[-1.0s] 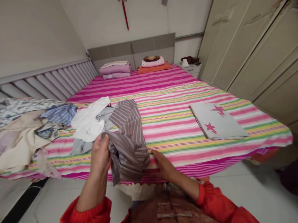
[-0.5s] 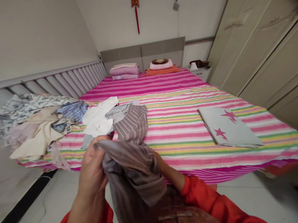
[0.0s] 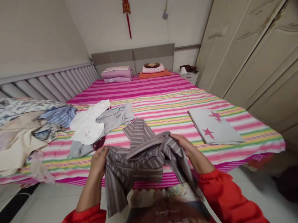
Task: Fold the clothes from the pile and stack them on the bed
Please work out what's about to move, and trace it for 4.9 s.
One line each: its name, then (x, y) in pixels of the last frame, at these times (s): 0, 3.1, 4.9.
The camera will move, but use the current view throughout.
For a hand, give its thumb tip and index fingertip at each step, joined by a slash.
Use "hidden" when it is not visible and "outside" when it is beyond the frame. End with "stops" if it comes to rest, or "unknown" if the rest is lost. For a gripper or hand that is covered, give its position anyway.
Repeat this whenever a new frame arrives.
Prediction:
gray-brown striped shirt: (144, 155) (147, 106) hidden
left hand: (109, 146)/(108, 147) (85, 79)/(89, 77) unknown
right hand: (169, 135)/(169, 137) (211, 73)/(209, 77) (191, 141)/(193, 146)

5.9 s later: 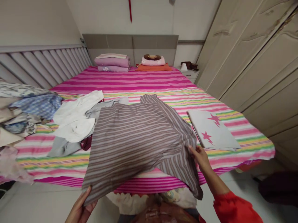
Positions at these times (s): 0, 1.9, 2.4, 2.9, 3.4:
gray-brown striped shirt: (140, 141) (137, 127) (141, 127) (145, 139) (149, 137)
right hand: (187, 145)/(192, 150) (193, 128)/(194, 131) (185, 131)/(190, 131) (196, 145)/(200, 139) (156, 148)/(152, 140)

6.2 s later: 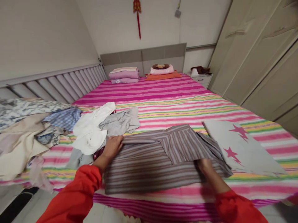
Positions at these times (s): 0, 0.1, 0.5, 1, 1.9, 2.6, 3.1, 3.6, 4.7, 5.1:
gray-brown striped shirt: (163, 160) (162, 159) (160, 160) (159, 161) (162, 161) (160, 161) (163, 162) (164, 162) (179, 157) (176, 157)
left hand: (120, 143)/(123, 140) (116, 150)/(121, 145) (109, 150)/(115, 144) (107, 165)/(115, 157) (115, 149)/(117, 142) (114, 162)/(115, 154) (107, 164)/(108, 174) (109, 161)/(110, 169) (162, 151)/(163, 155) (142, 153)/(142, 148)

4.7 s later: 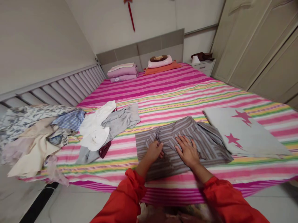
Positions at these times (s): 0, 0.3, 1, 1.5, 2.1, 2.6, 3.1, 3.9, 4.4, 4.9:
left hand: (162, 143)/(163, 146) (143, 146)/(143, 142) (163, 160)/(160, 161) (162, 157)/(160, 159) (153, 148)/(151, 140) (144, 137)/(145, 132) (138, 132)/(140, 134) (158, 162)/(157, 150) (168, 181)/(170, 175) unknown
right hand: (177, 146)/(175, 138) (177, 146)/(175, 138) (177, 145)/(175, 138) (177, 145)/(176, 138) (178, 145)/(176, 138) (153, 156)/(152, 146) (160, 143)/(162, 135) (151, 139)/(149, 136) (137, 150)/(134, 143) (144, 132)/(142, 130)

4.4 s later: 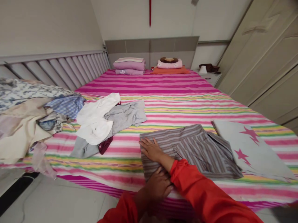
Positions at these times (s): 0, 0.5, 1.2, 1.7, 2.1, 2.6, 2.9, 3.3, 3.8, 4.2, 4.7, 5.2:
gray-brown striped shirt: (186, 152) (186, 153) (183, 154) (178, 153) (176, 154) (169, 157) (173, 155) (173, 155) (159, 153) (156, 156) (152, 154) (151, 154)
right hand: (141, 150)/(138, 143) (152, 132)/(148, 129) (160, 135)/(160, 129) (166, 167)/(165, 152) (213, 178)/(214, 168) (230, 168)/(228, 169) (223, 155)/(220, 160) (213, 155)/(207, 150) (163, 164)/(158, 141) (154, 174)/(150, 152) (165, 160)/(163, 148) (165, 167)/(162, 156)

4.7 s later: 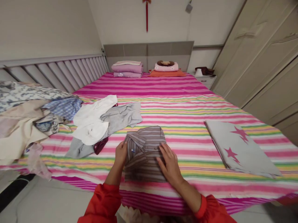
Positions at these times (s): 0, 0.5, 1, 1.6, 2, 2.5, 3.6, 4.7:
gray-brown striped shirt: (146, 154) (146, 153) (148, 154) (146, 155) (147, 154) (145, 154) (144, 154) (242, 145)
left hand: (128, 141)/(128, 144) (136, 130)/(133, 135) (134, 132)/(134, 130) (160, 135)/(157, 128) (149, 130)/(146, 124) (158, 153)/(159, 146) (131, 153)/(130, 154) (227, 143)/(220, 139)
right hand: (158, 159)/(157, 147) (158, 167)/(156, 155) (159, 167)/(156, 156) (159, 168)/(155, 156) (163, 161)/(159, 150) (164, 159)/(160, 149) (159, 150)/(160, 148) (262, 150)/(262, 149)

